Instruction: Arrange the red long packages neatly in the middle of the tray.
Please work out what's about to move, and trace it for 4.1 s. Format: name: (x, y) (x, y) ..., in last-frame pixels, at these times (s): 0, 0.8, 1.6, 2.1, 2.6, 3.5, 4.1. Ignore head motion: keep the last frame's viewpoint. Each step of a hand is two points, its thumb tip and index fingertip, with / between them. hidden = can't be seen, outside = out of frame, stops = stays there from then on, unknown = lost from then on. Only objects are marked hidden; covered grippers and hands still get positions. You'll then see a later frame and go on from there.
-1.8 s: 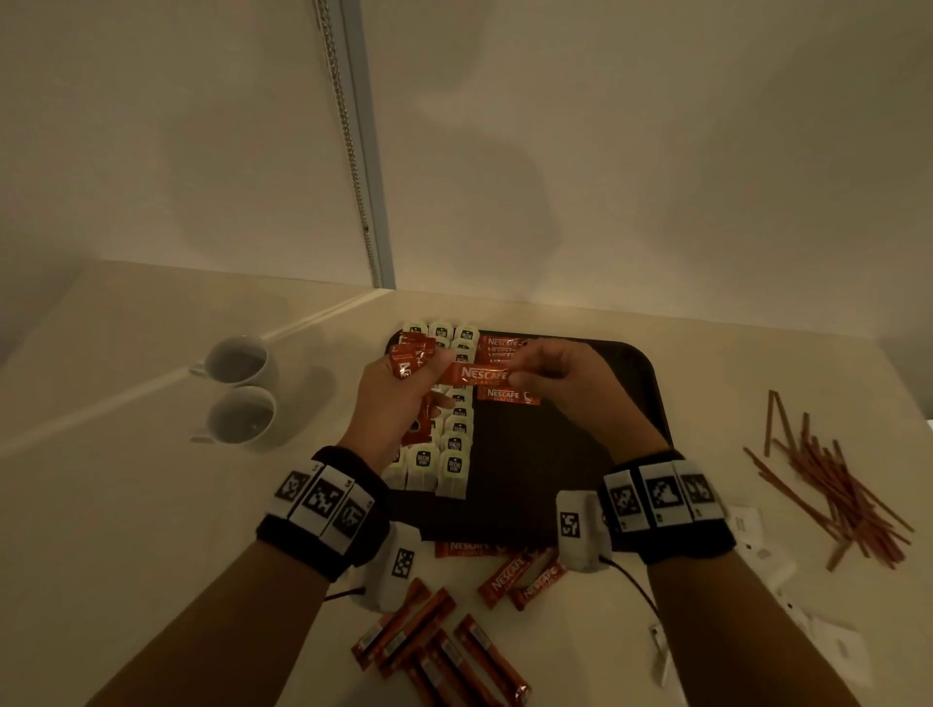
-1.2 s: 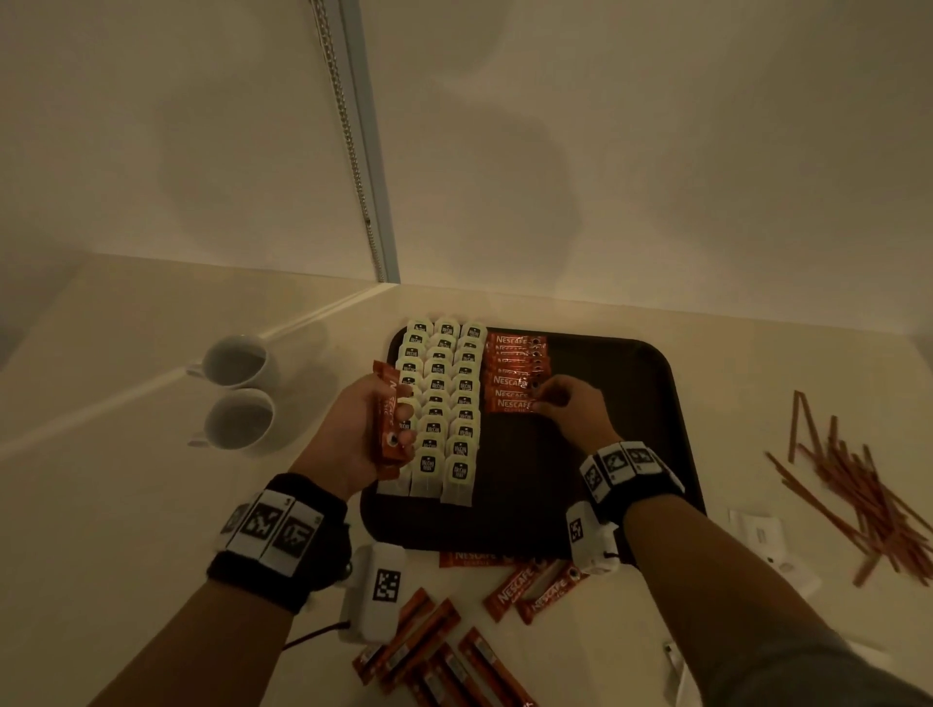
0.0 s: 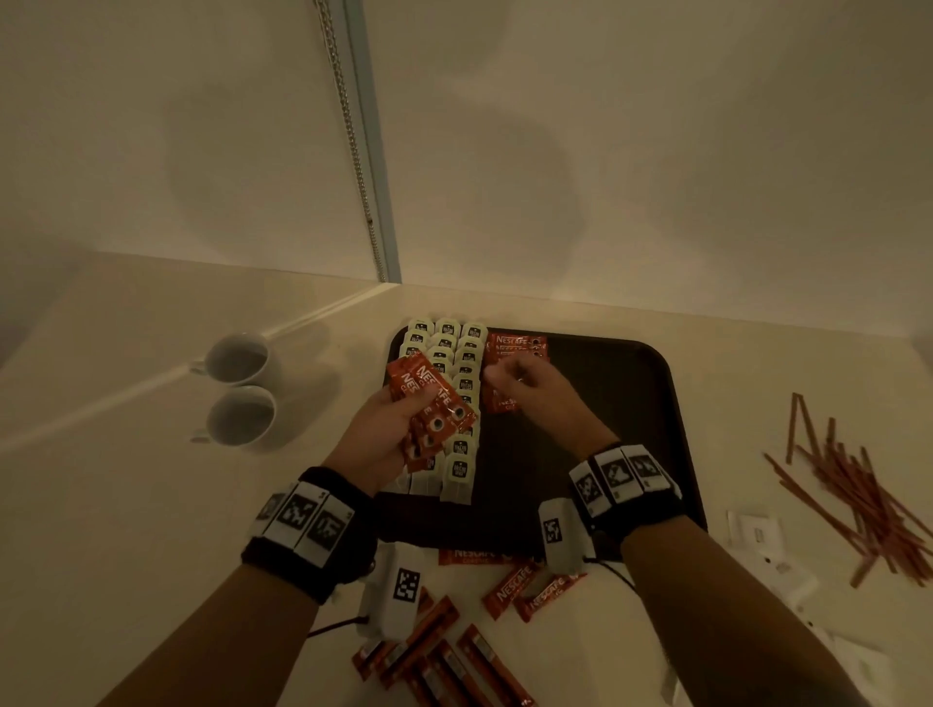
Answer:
small bunch of red Nescafe sachets: (429, 408) (408, 420) (386, 417) (388, 417) (418, 404) (421, 415) (396, 419)
red Nescafe sachet: hidden (453, 396) (513, 417) (511, 406) (512, 408) (518, 409) hidden
red Nescafe sachet: hidden hidden hidden hidden hidden (469, 375) (523, 414)
left hand: (435, 386)/(442, 380) (426, 374)/(435, 388) (389, 396)/(405, 397) (393, 394)/(408, 396) (424, 379)/(430, 378) (451, 380)/(456, 383) (398, 381)/(409, 394)
right hand: (487, 375)/(492, 377) (482, 395)/(476, 385) (540, 417)/(542, 406) (537, 407)/(545, 395) (537, 390)/(548, 383) (498, 350)/(497, 345) (553, 414)/(550, 407)

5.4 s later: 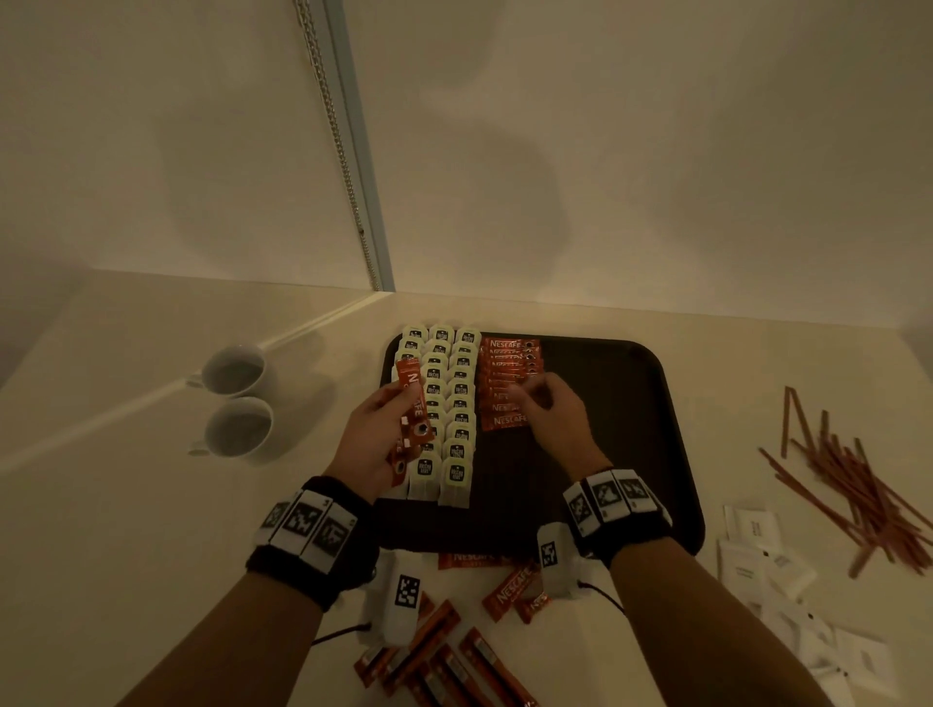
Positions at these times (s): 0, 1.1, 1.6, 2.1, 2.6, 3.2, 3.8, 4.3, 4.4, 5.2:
red Nescafe sachet: hidden (469, 376) (519, 440) (511, 419) (509, 427) (509, 435) (509, 435) (509, 435) (509, 435) hidden
red Nescafe sachet: hidden hidden (395, 457) (404, 445) (435, 432) (446, 387) (447, 390) (467, 400) (485, 400) (511, 426)
left hand: (421, 385)/(423, 384) (444, 361)/(446, 359) (385, 425)/(411, 389) (397, 411)/(410, 393) (411, 406)/(410, 397) (439, 393)/(434, 356) (444, 389)/(448, 372) (462, 395)/(465, 383) (473, 409)/(471, 382) (275, 562)/(296, 552)
right hand: (510, 389)/(519, 389) (502, 374)/(497, 363) (547, 439)/(547, 433) (538, 419)/(541, 410) (536, 419)/(546, 409) (483, 381)/(478, 371) (476, 375)/(474, 360) (502, 396)/(499, 385) (523, 400)/(521, 392) (538, 429)/(543, 419)

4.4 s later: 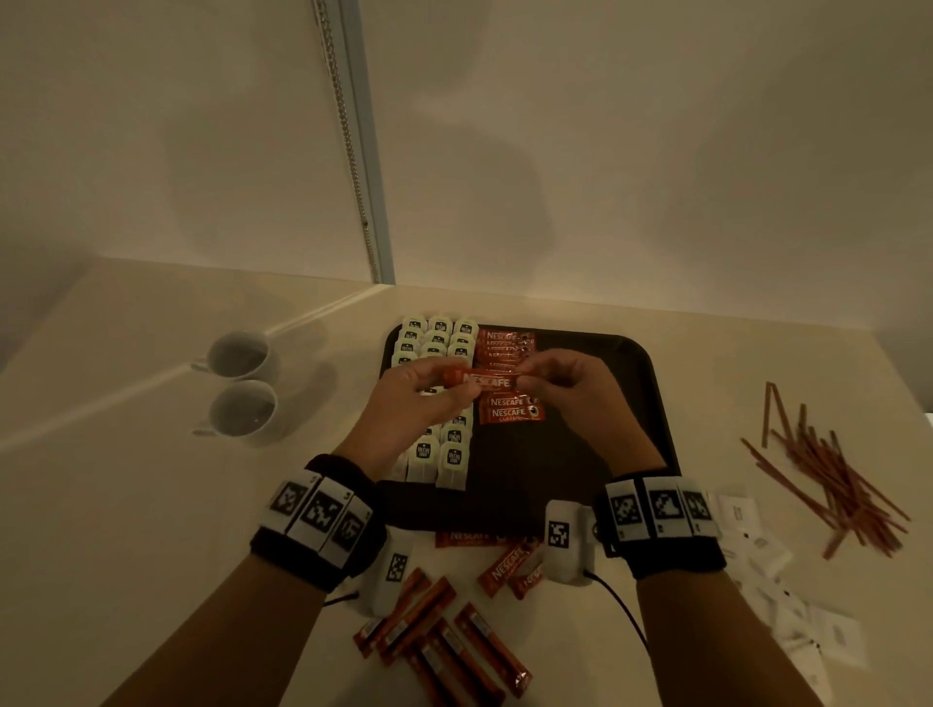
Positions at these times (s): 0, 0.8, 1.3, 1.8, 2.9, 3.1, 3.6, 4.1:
large bunch of red Nescafe sachets: (442, 637) (442, 637) (442, 637) (431, 641) (419, 612) (396, 628) (382, 537) (420, 368)
red Nescafe sachet: (485, 380) (506, 414) (509, 425) stops
left hand: (473, 388)/(472, 364) (280, 535)/(300, 526) (260, 562)/(283, 552) (241, 661)/(267, 648) (240, 646)/(266, 634) (262, 607)/(284, 599) (346, 514)/(350, 484) (409, 342)/(441, 342)
right hand: (521, 382)/(519, 374) (533, 417)/(537, 408) (525, 412)/(539, 405) (438, 675)/(477, 594) (466, 613)/(464, 589) (409, 632)/(396, 592) (375, 552)/(387, 543) (412, 385)/(411, 364)

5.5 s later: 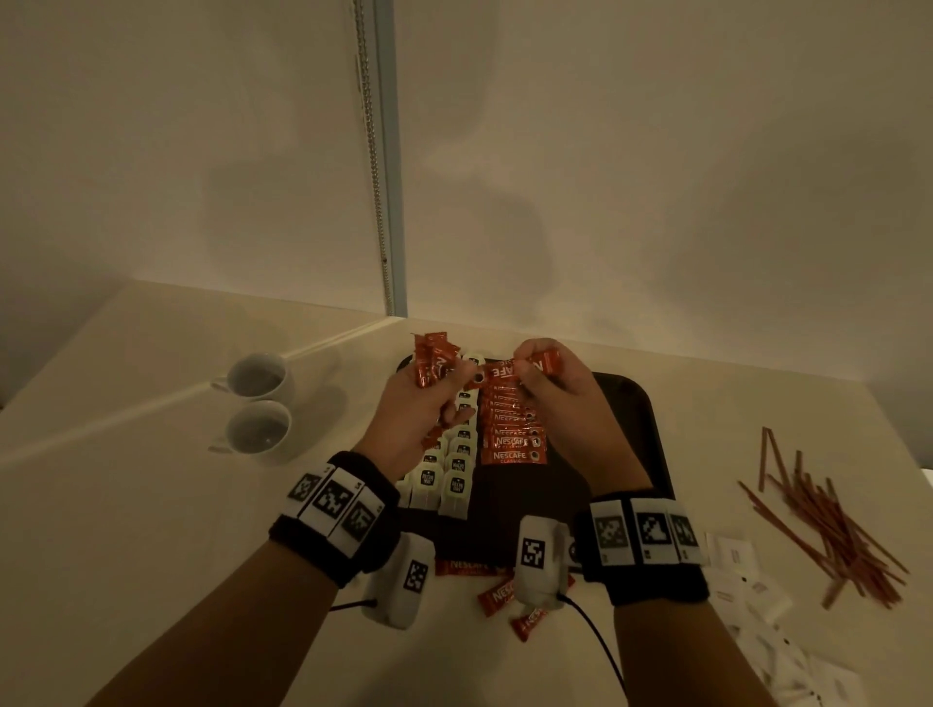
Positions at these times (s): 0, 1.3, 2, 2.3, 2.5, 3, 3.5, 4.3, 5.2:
large bunch of red Nescafe sachets: (434, 372) (434, 385) (433, 367) (428, 364) (398, 383) (393, 410) (391, 415) (424, 415) (419, 389)
red Nescafe sachet: (513, 369) (506, 368) (496, 378) (504, 390) (522, 446) (507, 458) (505, 452) (513, 458) (513, 458)
left hand: (472, 365)/(469, 368) (472, 377)/(475, 368) (471, 371)/(468, 364) (462, 366)/(463, 366) (429, 372)/(418, 392) (402, 399)/(406, 400) (404, 403)/(416, 401) (441, 390)/(454, 394) (456, 377)/(464, 372)
right hand: (521, 360)/(514, 362) (522, 353)/(519, 344) (527, 375)/(525, 367) (540, 393)/(533, 386) (550, 450)/(548, 442) (533, 461)/(535, 448) (529, 453)/(534, 443) (475, 382)/(475, 388) (505, 361)/(504, 355)

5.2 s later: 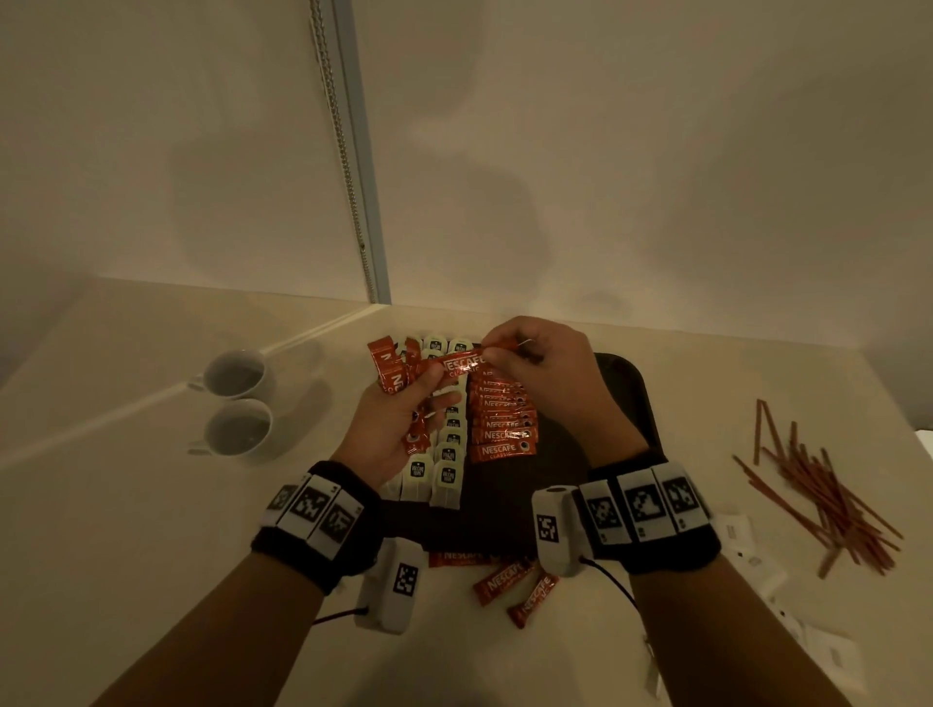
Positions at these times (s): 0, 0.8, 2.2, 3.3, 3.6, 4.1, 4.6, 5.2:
large bunch of red Nescafe sachets: (399, 382) (372, 410) (398, 371) (388, 385) (406, 397) (404, 357) (381, 380) (384, 410)
red Nescafe sachet: (464, 361) (504, 466) (504, 456) (504, 456) (504, 456) (504, 456) (504, 456) hidden
red Nescafe sachet: hidden hidden (461, 382) (466, 397) (478, 377) (469, 370) (489, 390) (497, 460)
left hand: (438, 367)/(446, 361) (383, 398)/(374, 409) (444, 376)/(440, 372) (440, 387)/(439, 385) (455, 405)/(457, 403) (455, 362)/(449, 364) (424, 367)/(429, 388) (396, 410)/(393, 412)
right hand: (487, 348)/(486, 343) (529, 468)/(526, 457) (480, 388)/(475, 379) (472, 417)/(465, 380) (500, 356)/(494, 340) (500, 375)/(493, 363) (521, 395)/(518, 387) (522, 460)/(526, 452)

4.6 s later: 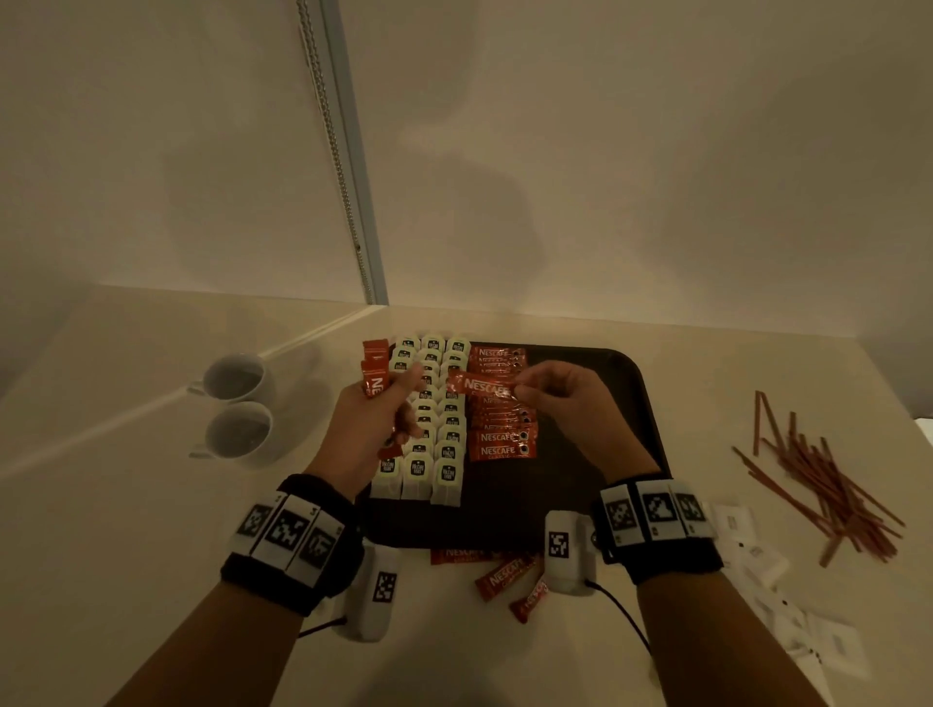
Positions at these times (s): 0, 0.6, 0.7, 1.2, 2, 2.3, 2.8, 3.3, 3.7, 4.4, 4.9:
large bunch of red Nescafe sachets: (378, 379) (382, 409) (382, 409) (399, 411) hidden hidden hidden hidden hidden hidden hidden
red Nescafe sachet: (485, 386) (496, 457) (496, 456) (493, 455) (498, 456) (498, 456) (498, 456) (498, 456) hidden hidden hidden
red Nescafe sachet: hidden hidden hidden hidden (436, 383) (452, 375) (460, 386) (501, 474) (496, 460) stops
red Nescafe sachet: hidden hidden hidden hidden (388, 377) (394, 380) (391, 382) (380, 408) (383, 408) (454, 395) (422, 376)
left hand: (420, 365)/(426, 385) (394, 408)/(391, 411) (391, 410)/(391, 411) (403, 397)/(413, 404) (434, 378)/(436, 377) (436, 372)/(448, 371) (432, 379)/(440, 382) (379, 398)/(386, 412) (385, 406)/(391, 413) (439, 401)/(436, 394) (442, 385)/(450, 380)
right hand: (517, 391)/(514, 383) (522, 456)/(525, 448) (521, 453)/(525, 445) (518, 447)/(528, 435) (469, 371)/(463, 366) (469, 355)/(467, 348) (486, 377)/(481, 369) (524, 474)/(524, 465) (520, 459)/(523, 450) (487, 394)/(487, 389) (456, 399)/(460, 386)

